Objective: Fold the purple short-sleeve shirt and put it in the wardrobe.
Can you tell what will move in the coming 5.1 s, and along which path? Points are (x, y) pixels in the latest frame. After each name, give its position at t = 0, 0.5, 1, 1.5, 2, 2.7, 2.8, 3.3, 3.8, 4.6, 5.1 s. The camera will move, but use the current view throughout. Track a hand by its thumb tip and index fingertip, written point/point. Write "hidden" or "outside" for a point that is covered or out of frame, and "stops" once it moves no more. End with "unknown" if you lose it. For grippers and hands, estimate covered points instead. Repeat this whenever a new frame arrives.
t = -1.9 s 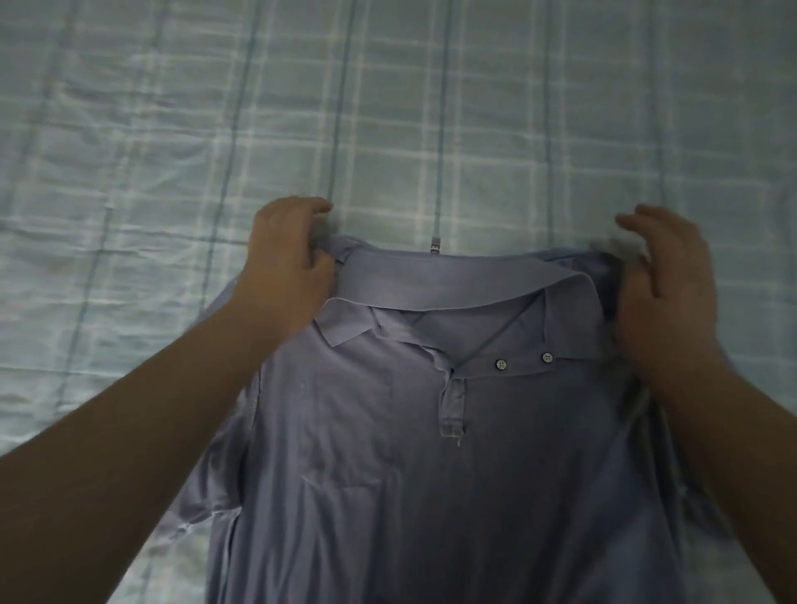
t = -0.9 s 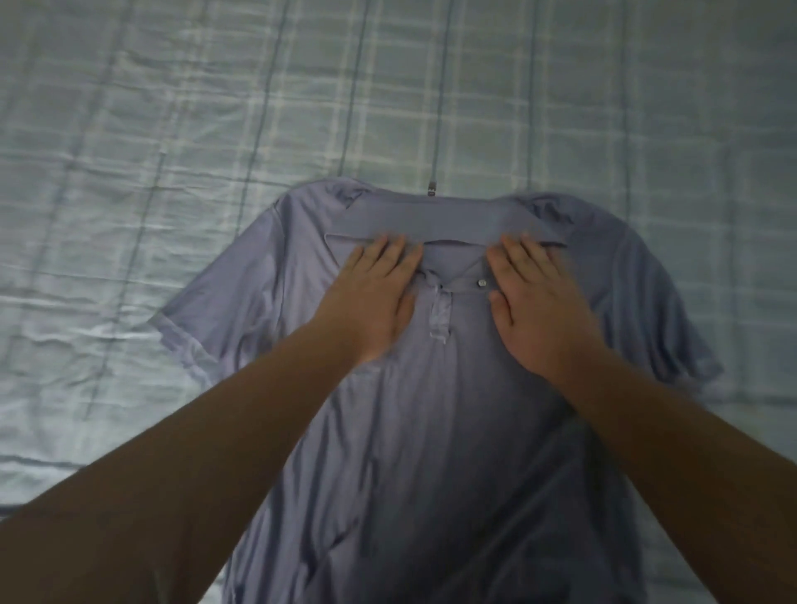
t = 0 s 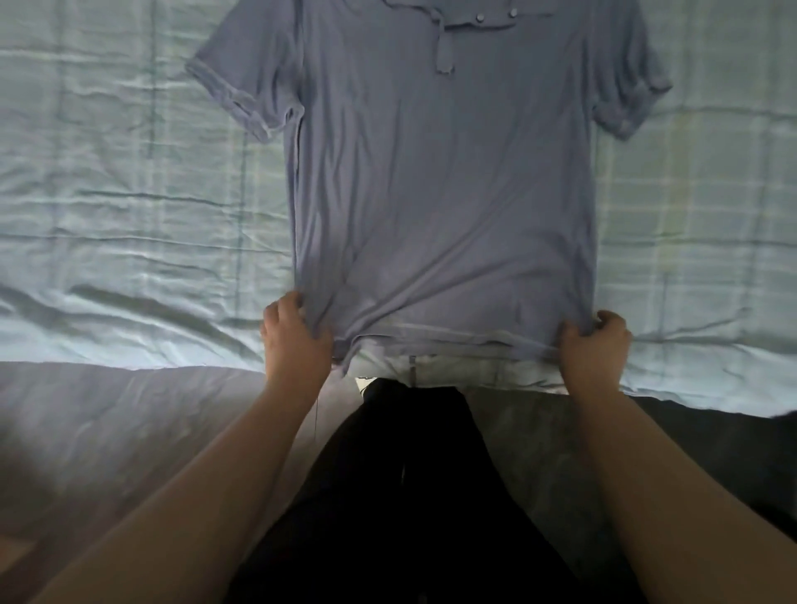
purple short-sleeve polo shirt: (442, 168) (448, 163) (456, 174) (454, 179) (448, 176) (445, 181) (445, 181) (455, 138) (466, 129) (461, 129) (434, 147)
left hand: (320, 331)/(303, 302) (324, 333)/(323, 339) (323, 368)/(322, 354) (324, 388)/(321, 378) (296, 371)/(278, 338) (571, 141)/(566, 107) (604, 112)/(588, 98) (650, 116)/(650, 101) (674, 103)/(673, 82) (577, 103)/(578, 102) (480, 114)/(480, 104)
right hand: (570, 327)/(596, 317) (588, 363)/(592, 355) (620, 360)/(621, 344) (622, 374)/(628, 362) (624, 374)/(643, 344) (640, 161)/(640, 138) (665, 118)/(664, 105) (716, 33)/(709, 41) (713, 27)/(717, 34) outside (552, 44)/(533, 26)

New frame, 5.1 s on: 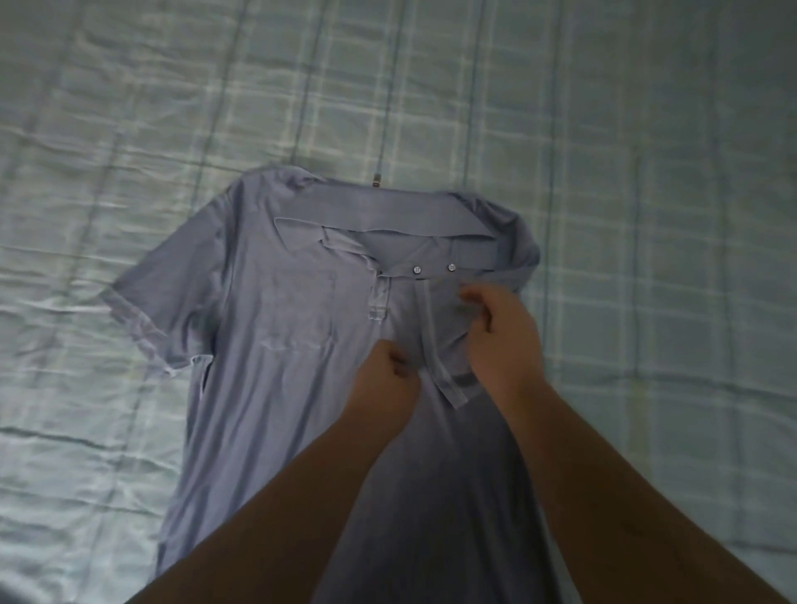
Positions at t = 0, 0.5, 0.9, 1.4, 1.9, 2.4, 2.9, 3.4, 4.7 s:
purple short-sleeve polo shirt: (355, 399) (362, 374) (373, 355) (380, 350) (376, 355) (376, 359) (349, 355) (261, 353) (365, 370)
left hand: (407, 370)/(407, 359) (506, 273)/(499, 260) (506, 232)/(499, 239) (499, 224)/(501, 219) (449, 279)/(440, 266) (401, 257)/(399, 258) (129, 301)/(112, 274) (62, 257)/(56, 263) (252, 352)/(249, 312)
right hand: (482, 317)/(463, 293) (513, 297)/(513, 264) (530, 305)/(543, 276) (515, 321)/(537, 289) (480, 275)/(498, 238) (450, 293)/(459, 253) (235, 290)/(241, 246) (170, 299)/(192, 253) (272, 303)/(284, 262)

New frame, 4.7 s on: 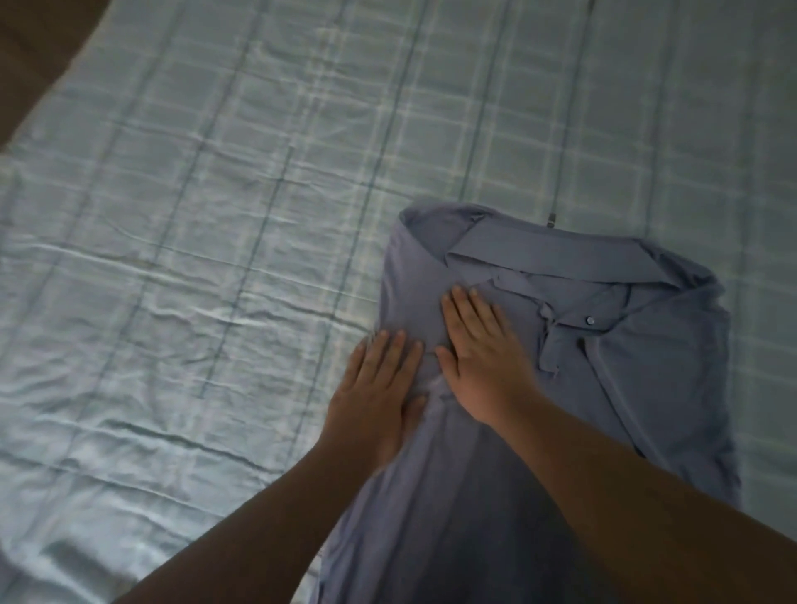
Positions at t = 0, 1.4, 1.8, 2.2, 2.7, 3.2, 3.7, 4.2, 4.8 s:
purple short-sleeve polo shirt: (542, 430) (555, 533) (575, 593) (570, 571) (569, 433) (547, 337) (550, 325) stops
left hand: (418, 393)/(411, 348) outside outside outside (361, 345)/(371, 349) (381, 187)/(392, 186) (403, 197)/(404, 162) (444, 235)/(436, 204) (423, 356)/(417, 313)
right hand: (441, 343)/(451, 299) outside outside outside outside (790, 248)/(770, 257) (728, 251)/(717, 232) (702, 267)/(709, 244) (668, 356)/(687, 322)

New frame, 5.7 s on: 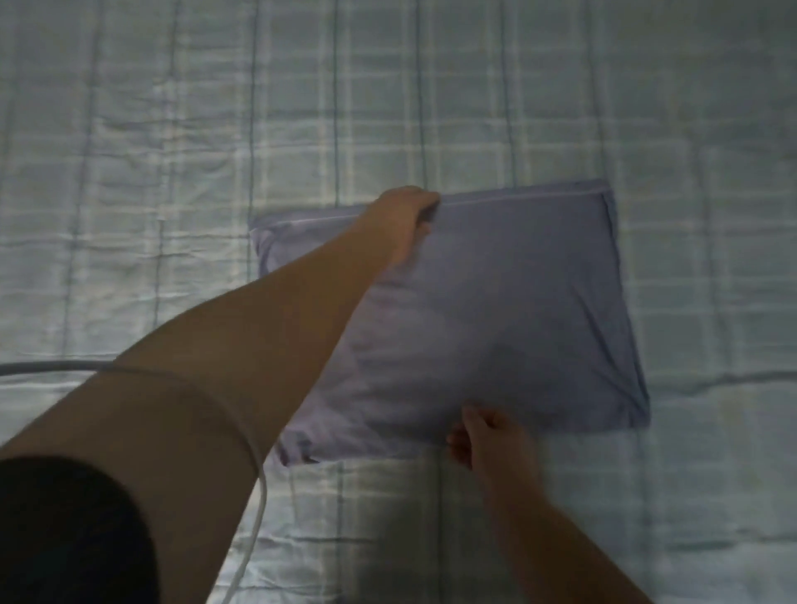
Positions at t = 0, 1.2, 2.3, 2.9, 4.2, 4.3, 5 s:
purple short-sleeve polo shirt: (451, 321) (454, 331) outside outside (436, 478) stops
left hand: (422, 231)/(425, 217) (433, 213)/(423, 188) outside outside (406, 482)/(390, 432) (405, 483)/(387, 433) (581, 436)/(522, 399)
right hand: (460, 411)/(449, 434) (496, 433)/(489, 443) outside outside (477, 459)/(488, 409) (490, 471)/(493, 422) (539, 553)/(554, 550)

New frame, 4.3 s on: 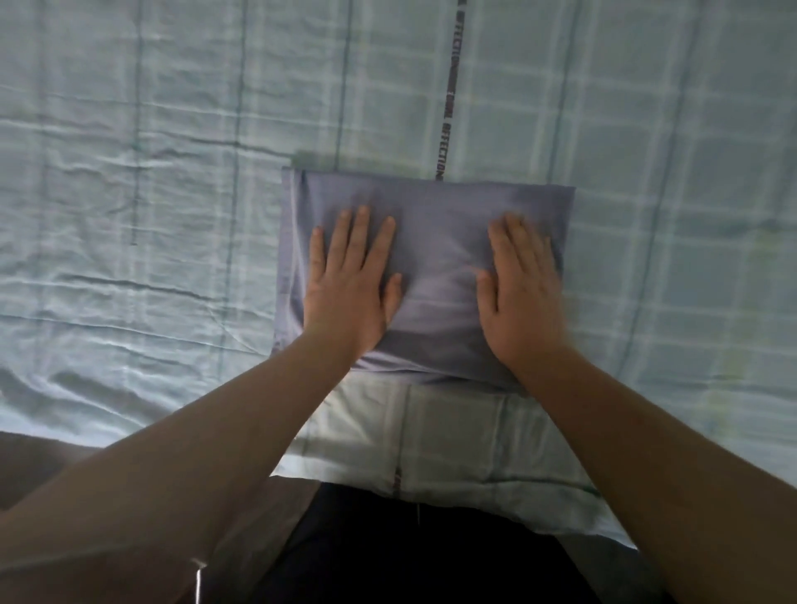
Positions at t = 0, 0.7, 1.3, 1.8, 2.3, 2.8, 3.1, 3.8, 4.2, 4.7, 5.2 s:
purple short-sleeve polo shirt: (426, 276) (420, 281) (420, 281) (351, 263) (337, 271) (351, 269) (351, 269) (341, 272) (273, 277) outside hidden
left hand: (393, 274)/(382, 222) (590, 251)/(536, 209) (537, 225)/(530, 206) (332, 182)/(338, 163) (263, 210)/(264, 177) (328, 307)/(322, 256) (334, 311)/(329, 265) (321, 318)/(332, 337) (233, 355)/(247, 342) outside unknown
right hand: (484, 269)/(498, 222) (515, 358)/(530, 362) (518, 363)/(533, 381) (310, 371)/(314, 357) (266, 358)/(270, 333) (352, 287)/(366, 235) (362, 287)/(370, 241) (335, 188)/(361, 178) (296, 202)/(307, 208) outside unknown

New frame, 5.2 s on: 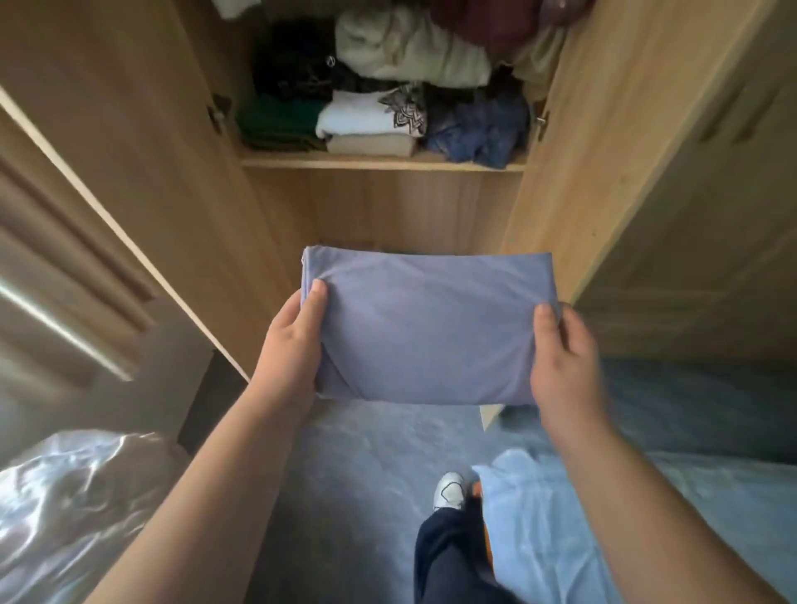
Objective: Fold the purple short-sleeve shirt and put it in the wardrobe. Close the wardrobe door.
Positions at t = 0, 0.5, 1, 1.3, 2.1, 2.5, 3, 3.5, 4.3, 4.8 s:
purple short-sleeve polo shirt: (430, 326) (408, 157) (380, 102) (362, 82) (368, 102) stops
light wooden wardrobe door: (629, 149) (629, 149) (629, 149) (629, 149) (629, 149) (629, 149) (629, 149) (629, 149) (485, 109) (486, 69)
left hand: (324, 281)/(347, 287) (326, 119)/(339, 124) (312, 64)/(319, 73) (312, 50)/(319, 63) (353, 80)/(354, 73) (353, 83)/(353, 77) (437, 139)/(445, 129) (569, 201)/(579, 179) (424, 179)/(435, 172) (367, 121)/(374, 112)
right hand: (541, 304)/(528, 329) (481, 132)/(478, 152) (433, 79)/(433, 99) (409, 56)/(407, 72) (377, 85)/(390, 86) (379, 83)/(392, 84) (467, 146)/(483, 134) (624, 229)/(653, 205) (451, 195)/(442, 141) (386, 149)/(382, 94)

